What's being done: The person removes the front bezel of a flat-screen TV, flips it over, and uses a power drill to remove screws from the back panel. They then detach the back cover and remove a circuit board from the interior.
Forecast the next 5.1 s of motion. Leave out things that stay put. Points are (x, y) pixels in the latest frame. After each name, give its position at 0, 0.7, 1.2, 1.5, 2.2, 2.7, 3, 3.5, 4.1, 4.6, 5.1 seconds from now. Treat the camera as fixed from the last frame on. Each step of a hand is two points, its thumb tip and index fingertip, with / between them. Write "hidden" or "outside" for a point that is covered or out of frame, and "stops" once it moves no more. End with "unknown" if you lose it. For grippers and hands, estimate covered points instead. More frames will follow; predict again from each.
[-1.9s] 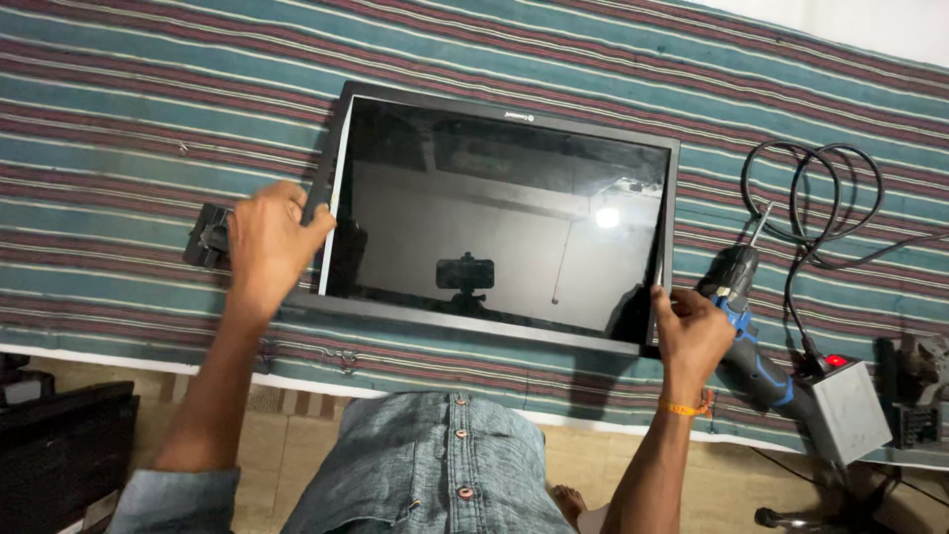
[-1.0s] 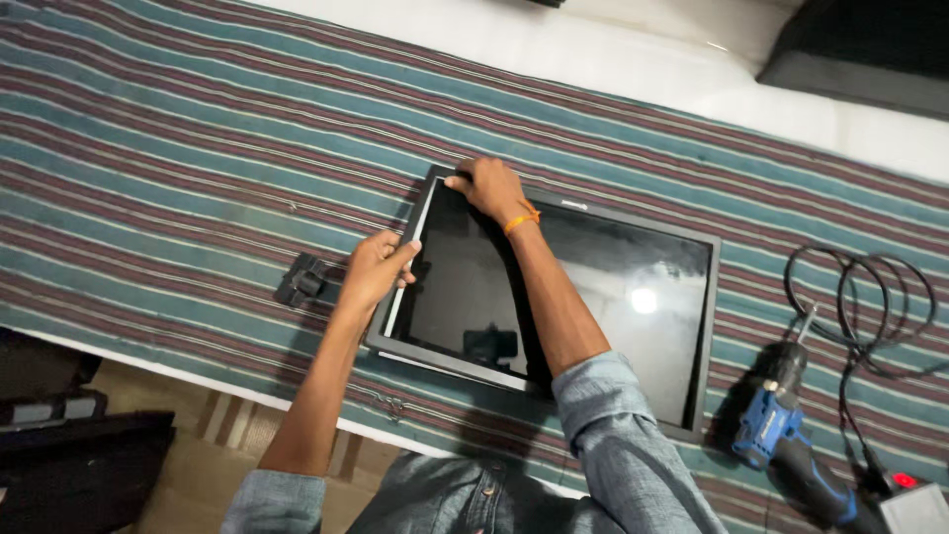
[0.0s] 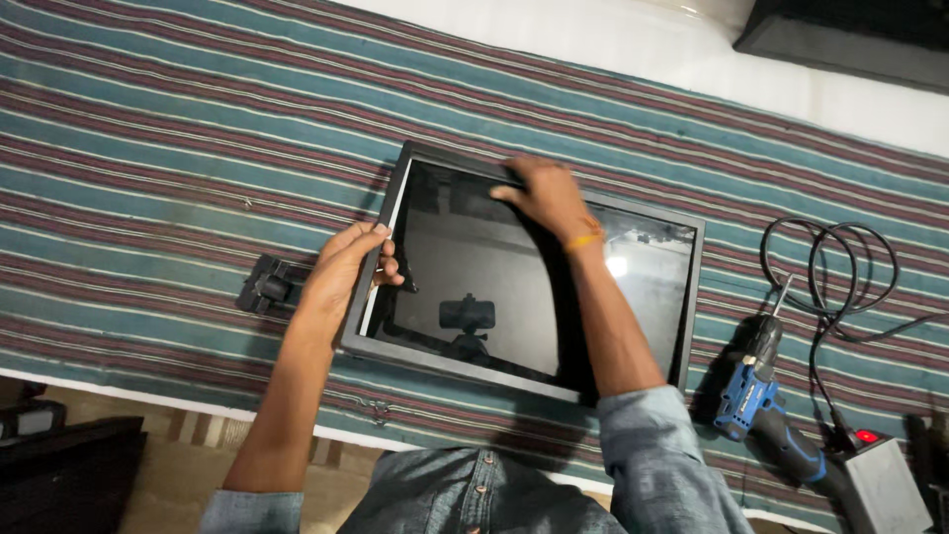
black plastic front bezel: (526, 282) (522, 277) (518, 274) (517, 274) (506, 273) (503, 273) (500, 271) (503, 267) (504, 276) stops
LCD screen panel with metal back: (531, 285) (526, 282) (522, 279) (522, 277) (511, 277) (508, 277) stops
left hand: (382, 228)/(386, 237) (375, 230)/(382, 237) (379, 212)/(386, 221) (383, 206)/(389, 216) (618, 217)/(614, 191) (615, 207)/(594, 196) (615, 207)/(598, 191) (620, 204)/(601, 189) (633, 233)/(620, 195) (672, 243)/(667, 225) (665, 235)/(660, 219)
right hand: (497, 188)/(514, 169) (590, 211)/(608, 195) (606, 201)/(622, 197) (611, 203)/(627, 200) (598, 203)/(610, 199) (622, 220)/(632, 211) (625, 218)/(636, 209) (655, 228)/(669, 221) (655, 244)/(661, 217) (669, 242)/(670, 229) (659, 311)/(678, 315)

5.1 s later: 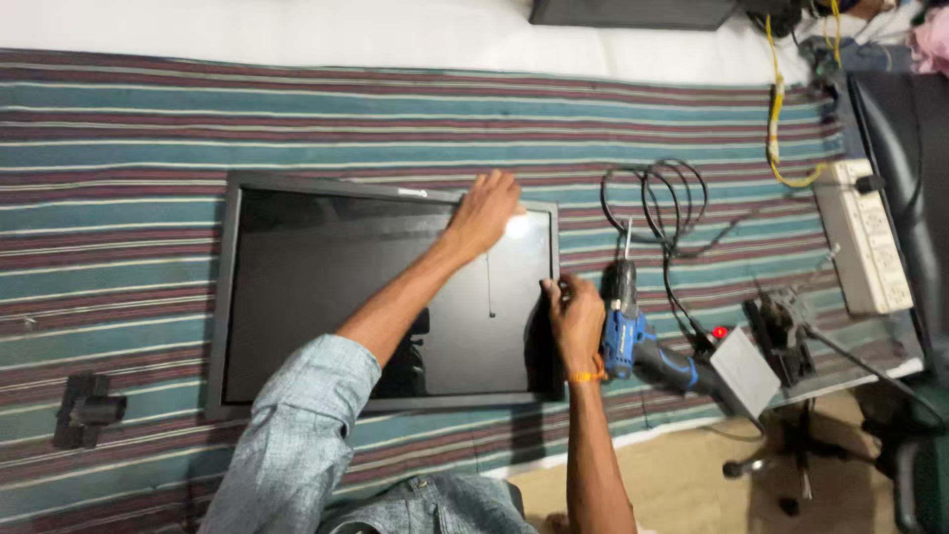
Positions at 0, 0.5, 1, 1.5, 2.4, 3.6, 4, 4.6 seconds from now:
black plastic front bezel: (389, 294) (389, 300) (391, 299) (410, 300) (339, 348) (150, 481) outside outside
LCD screen panel with metal back: (390, 295) (390, 300) (391, 299) (410, 301) (345, 347) stops
left hand: (528, 208)/(519, 194) (551, 229)/(556, 194) (535, 279)/(554, 248) (274, 413)/(258, 396) (353, 469)/(357, 437) (181, 470)/(208, 450) outside (119, 382)/(105, 374)
right hand: (545, 277)/(562, 275) (550, 277)/(563, 280) (550, 283)/(562, 280) (557, 320)/(571, 323) (378, 483)/(380, 447) (473, 454)/(476, 429) (512, 445)/(508, 430) (483, 349)/(477, 333)

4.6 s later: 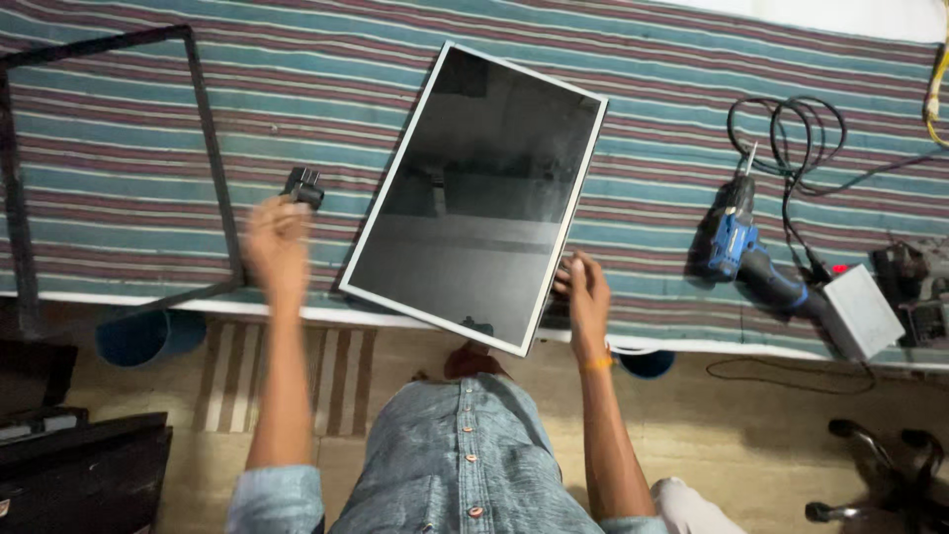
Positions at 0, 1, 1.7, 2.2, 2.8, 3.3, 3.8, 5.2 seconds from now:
LCD screen panel with metal back: (477, 197) (612, 83) outside outside outside outside outside outside
black plastic TV back cover: hidden (674, 56) outside outside outside outside outside outside
left hand: (304, 202)/(295, 195) (536, 116)/(540, 130) (577, 102)/(597, 133) (523, 7)/outside outside outside outside outside
right hand: (579, 264)/(573, 255) (647, 14)/outside (690, 17)/outside outside outside outside (859, 22)/(838, 6) (820, 34)/(826, 36)

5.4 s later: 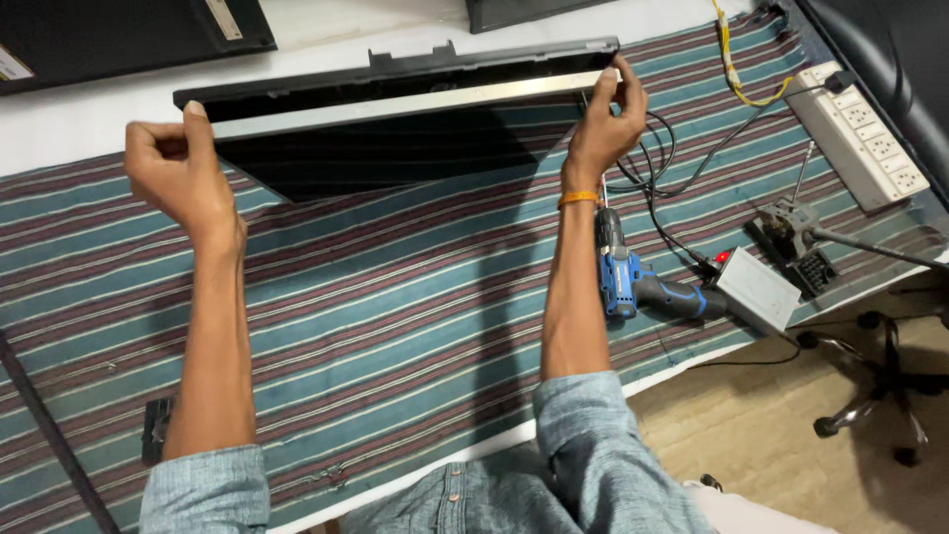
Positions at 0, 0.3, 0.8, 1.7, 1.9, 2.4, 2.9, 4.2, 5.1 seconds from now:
LCD screen panel with metal back: (408, 145) (413, 167) (430, 322) (407, 323) stops
black plastic TV back cover: (403, 74) (415, 114) (447, 252) (438, 235) (437, 217) (454, 168) (455, 180) (501, 311) (526, 288)
left hand: (193, 107)/(190, 142) (214, 166)/(229, 157) (304, 358)/(308, 325) (307, 339)/(288, 300) (263, 295)/(283, 286) (230, 203)/(257, 216) (302, 258)/(281, 223) (314, 359)/(319, 339) (347, 382)/(356, 366)
right hand: (610, 71)/(616, 58) (630, 105)/(643, 86) (652, 273)/(615, 261) (635, 258)/(618, 275) (659, 215)/(646, 259) (691, 127)/(633, 165) (618, 224)/(607, 202) (607, 225)/(610, 186) (606, 180)/(596, 144)

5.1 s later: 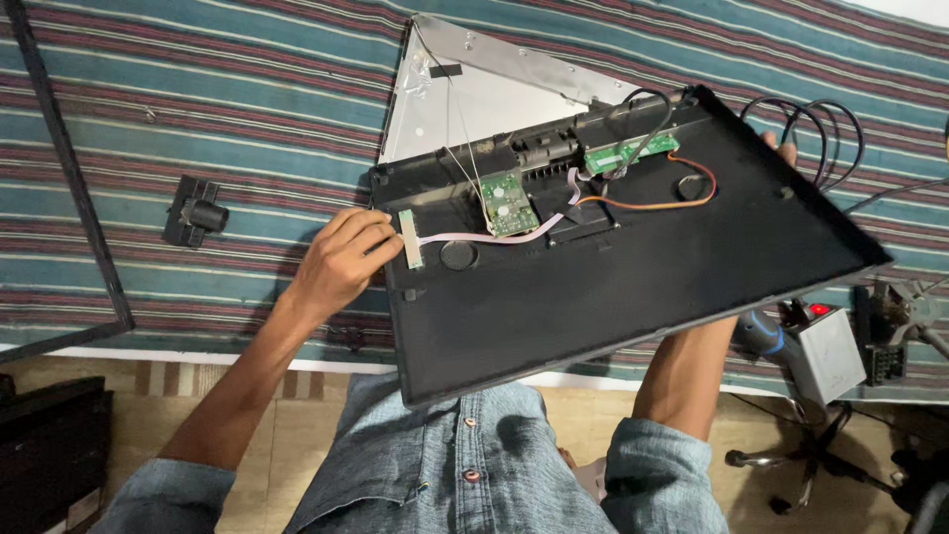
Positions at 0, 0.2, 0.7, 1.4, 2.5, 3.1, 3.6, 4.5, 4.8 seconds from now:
black plastic TV back cover: (601, 242) (576, 247) (551, 249) (543, 241) (552, 226) (547, 223) stops
blue and black cordless drill: (759, 332) (759, 332) (759, 332) (759, 332) (728, 303) (805, 335) (736, 411) (623, 317) (576, 240)
left hand: (382, 248)/(398, 237) (381, 253)/(392, 239) (350, 247)/(374, 222) (374, 236)/(364, 219) (395, 230)/(388, 223) (399, 226)/(394, 219) (429, 242)/(427, 235) (536, 257)/(546, 232) (549, 267)/(559, 247)
right hand: (759, 173)/(771, 125) (739, 194)/(745, 148) (757, 233)/(745, 194) (705, 214)/(705, 189) (739, 336)/(761, 283) (772, 357)/(846, 341) (702, 409)/(750, 381) (642, 361)/(673, 305) (680, 291)/(679, 228)

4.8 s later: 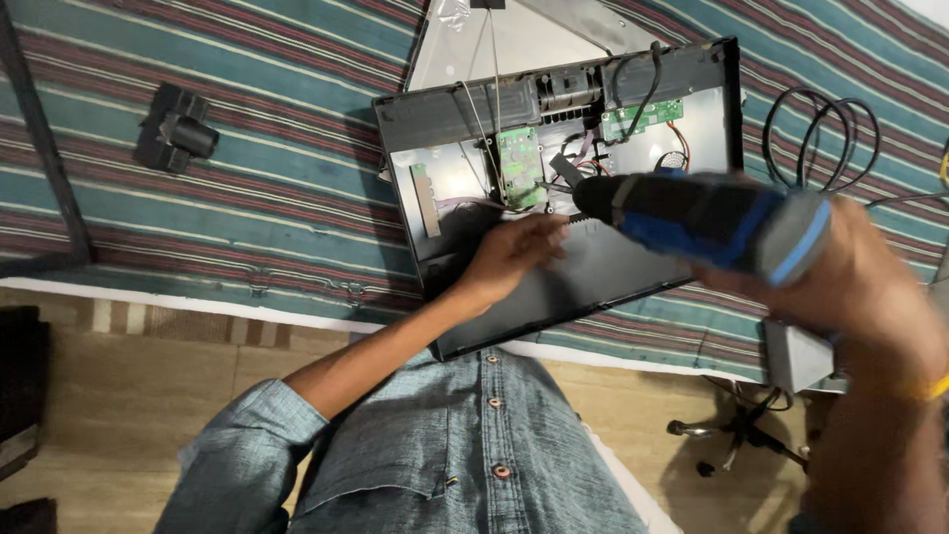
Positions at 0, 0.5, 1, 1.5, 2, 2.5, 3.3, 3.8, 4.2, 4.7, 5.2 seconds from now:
blue and black cordless drill: (712, 223) (719, 174) (782, 278) (745, 221) (718, 210) (709, 91) (756, 268) (687, 203) (686, 201) (658, 110) (705, 177)
left hand: (554, 239)/(565, 219) (556, 242)/(565, 236) (532, 187)/(556, 204) (526, 168)/(544, 165) (543, 161)/(560, 148) (563, 208)/(580, 215) (502, 163)/(522, 190) (530, 171)/(542, 164) (526, 170)/(542, 163) (534, 197)/(549, 193) (514, 176)/(531, 176)
right hand: (696, 278)/(703, 213) (697, 243)/(700, 196) (778, 345)/(766, 282) (694, 270)/(718, 220) (672, 259)/(687, 216) (702, 178)/(699, 123) (748, 331)/(743, 270) (652, 254)/(675, 203) (656, 257)/(677, 212) (671, 187)/(673, 118) (688, 241)/(705, 183)

